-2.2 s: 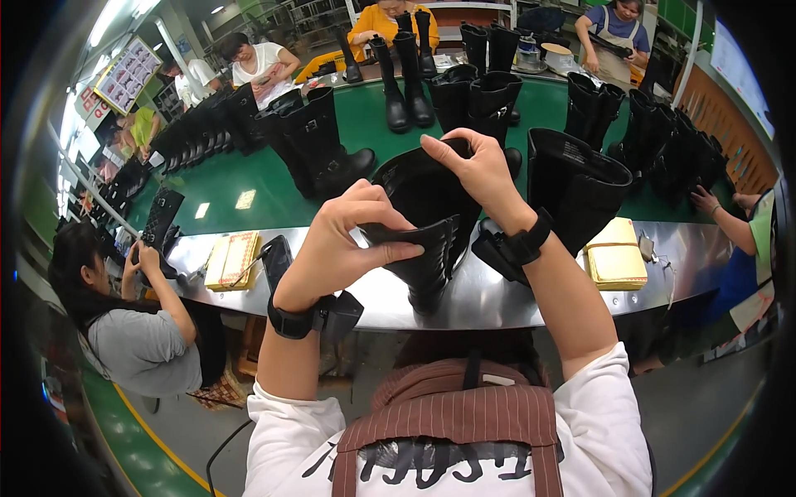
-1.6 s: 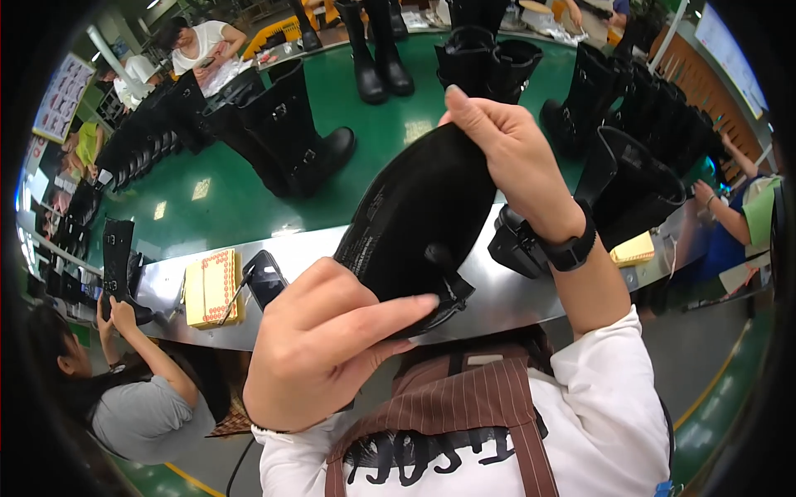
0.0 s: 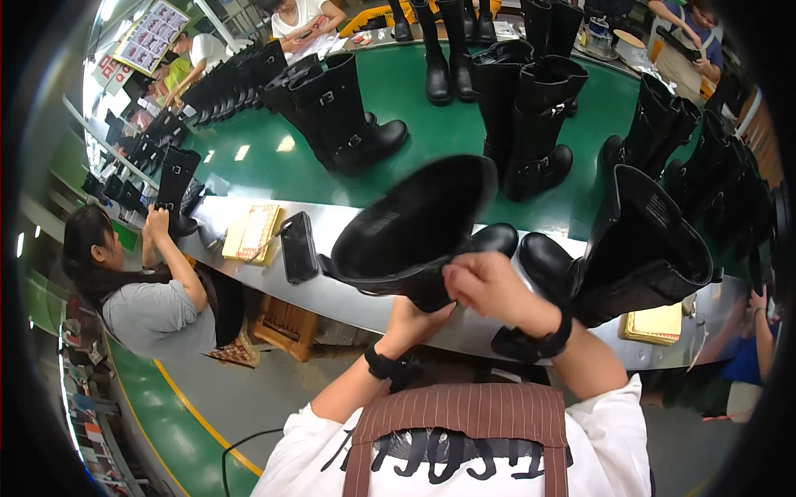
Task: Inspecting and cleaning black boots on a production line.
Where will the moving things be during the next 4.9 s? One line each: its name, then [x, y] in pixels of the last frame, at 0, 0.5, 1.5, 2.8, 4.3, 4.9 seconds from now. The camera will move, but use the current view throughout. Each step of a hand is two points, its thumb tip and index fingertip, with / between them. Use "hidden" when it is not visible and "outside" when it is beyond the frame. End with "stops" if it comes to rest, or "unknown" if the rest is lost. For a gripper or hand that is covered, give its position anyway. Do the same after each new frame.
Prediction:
black buckled tall boot, right foot: [622, 258] [622, 258] [622, 258] [636, 275] [621, 272] [637, 284]
left hand: [447, 307]/[440, 285] [450, 307]/[433, 267] [473, 309]/[464, 279] [570, 316]/[562, 302] [488, 280]/[496, 261] [499, 300]/[502, 267]
right hand: [447, 267]/[456, 297] [453, 268]/[458, 298] [506, 286]/[504, 329] [594, 349]/[626, 299] [578, 303]/[564, 283] [558, 318]/[561, 282]

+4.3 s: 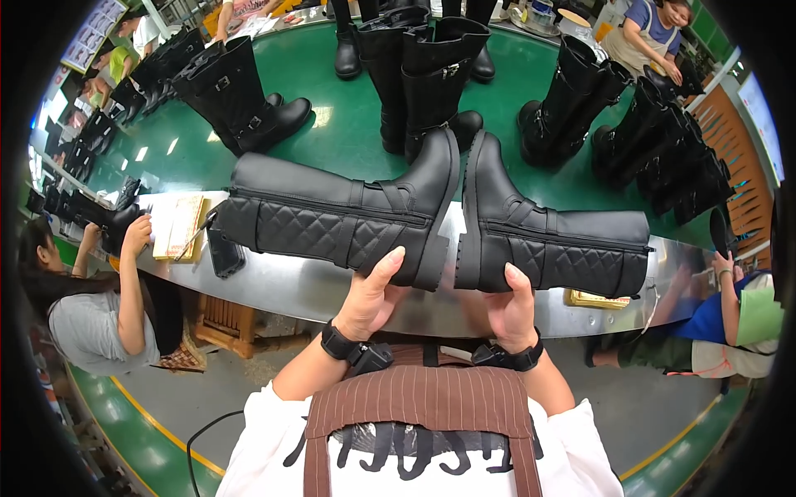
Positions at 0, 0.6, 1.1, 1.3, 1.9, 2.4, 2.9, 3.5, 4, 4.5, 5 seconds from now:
black buckled tall boot, left foot: [342, 221] [341, 223] [475, 306] [449, 154] [399, 130] [409, 135] [429, 170] [594, 90] outside [535, 49] [538, 17]
black buckled tall boot, right foot: [547, 236] [565, 249] [575, 316] [566, 161] [496, 129] [496, 138] [522, 202] [617, 168] outside [515, 44] [510, 23]
left hand: [400, 253]/[410, 233] [416, 273]/[417, 238] [401, 230]/[426, 215] [388, 229]/[429, 226] [355, 228]/[390, 213] [366, 231]/[394, 212] [418, 251]/[423, 222] [442, 216]/[476, 224] [400, 206]/[422, 207] [400, 211]/[421, 211] [410, 204]/[427, 206]
right hand: [504, 270]/[486, 251] [484, 287]/[484, 250] [537, 262]/[512, 234] [538, 249]/[499, 230] [531, 246]/[503, 227] [526, 244]/[499, 225] [516, 285]/[602, 203] unknown

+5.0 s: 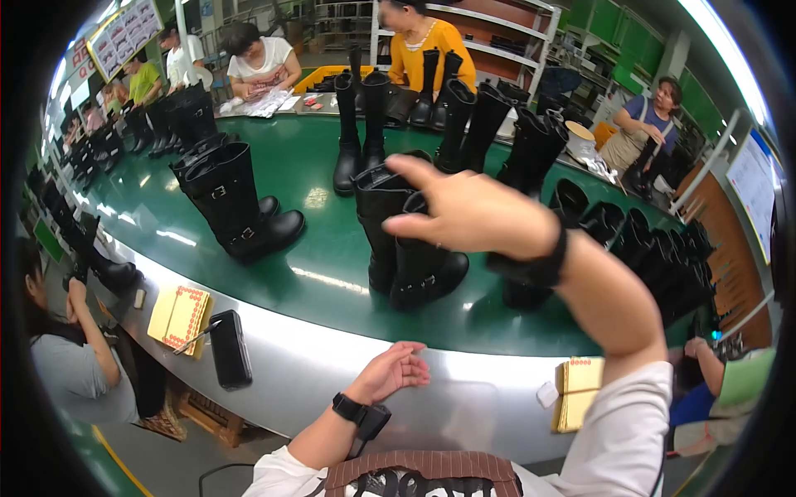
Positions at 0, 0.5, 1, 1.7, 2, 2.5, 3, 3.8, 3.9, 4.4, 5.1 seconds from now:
black buckled tall boot, left foot: [379, 236] [427, 322] [414, 389] [420, 458] [388, 383] [368, 367] [406, 392] stops
black buckled tall boot, right foot: [425, 263] [495, 307] [553, 399] [585, 410] [585, 410] [585, 410] [585, 410] [578, 398] [576, 395] [574, 381] [571, 378]
left hand: [407, 349]/[422, 350] [440, 405]/[368, 334] [431, 422]/[333, 388] outside [385, 439]/[315, 469] [399, 427]/[401, 410] [419, 430]/[414, 408] [496, 427]/[488, 412] [498, 426]/[491, 412] [513, 423]/[502, 435] [409, 443]/[385, 430]
right hand: [407, 220]/[412, 161] [492, 376]/[501, 350] [593, 438]/[608, 406] [448, 397]/[444, 386] [443, 406]/[443, 380] [423, 422]/[427, 426] [476, 458]/[472, 477] [597, 426]/[638, 411] [601, 421]/[646, 402] [512, 436]/[520, 414] [512, 438]/[523, 402]

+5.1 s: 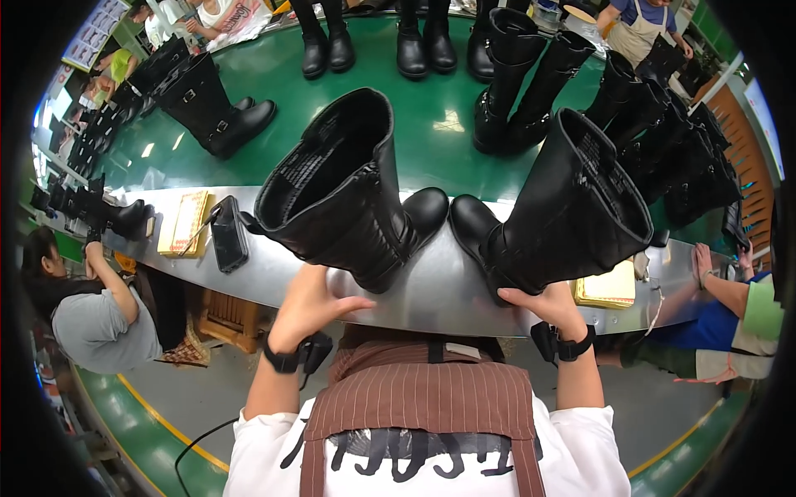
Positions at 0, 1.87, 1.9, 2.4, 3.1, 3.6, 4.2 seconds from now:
black buckled tall boot, left foot: [348, 205] [471, 158] [459, 139] [402, 119] [409, 122] [441, 178] [622, 63]
black buckled tall boot, right foot: [560, 217] [569, 154] [553, 147] [502, 124] [509, 124] [544, 215] [630, 167]
left hand: [379, 296]/[356, 284] [390, 210]/[436, 207] [388, 209]/[435, 205] [364, 213]/[397, 201] [372, 216]/[391, 198] [394, 244]/[415, 226] [436, 211]/[478, 226]
right hand: [501, 299]/[512, 256] [526, 229]/[488, 217] [522, 230]/[487, 217] [536, 232]/[511, 217] [531, 237]/[512, 215] [518, 277]/[594, 174] unknown

